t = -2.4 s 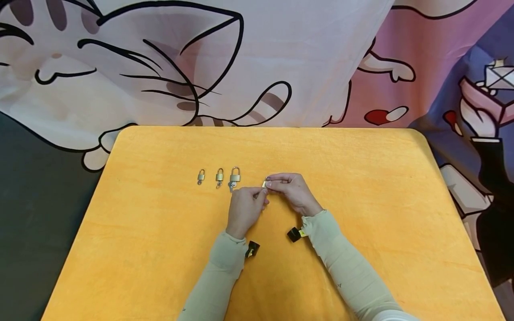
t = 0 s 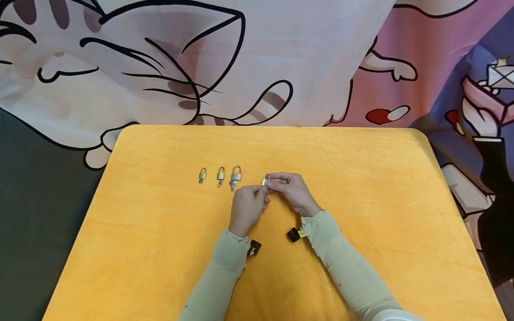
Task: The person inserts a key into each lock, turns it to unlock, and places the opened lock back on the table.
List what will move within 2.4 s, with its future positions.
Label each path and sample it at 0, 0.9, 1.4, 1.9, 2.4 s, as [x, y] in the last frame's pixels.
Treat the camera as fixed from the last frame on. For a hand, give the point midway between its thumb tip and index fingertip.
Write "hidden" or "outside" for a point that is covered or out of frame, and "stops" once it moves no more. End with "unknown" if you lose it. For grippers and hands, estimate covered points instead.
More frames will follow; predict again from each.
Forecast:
small brass padlock with key: [265, 181] [266, 180] [266, 181] [259, 177] [249, 176]
left hand: [267, 192] [268, 191] [268, 194] [266, 196] [252, 193]
right hand: [265, 180] [268, 178] [267, 180] [260, 174] [248, 174]

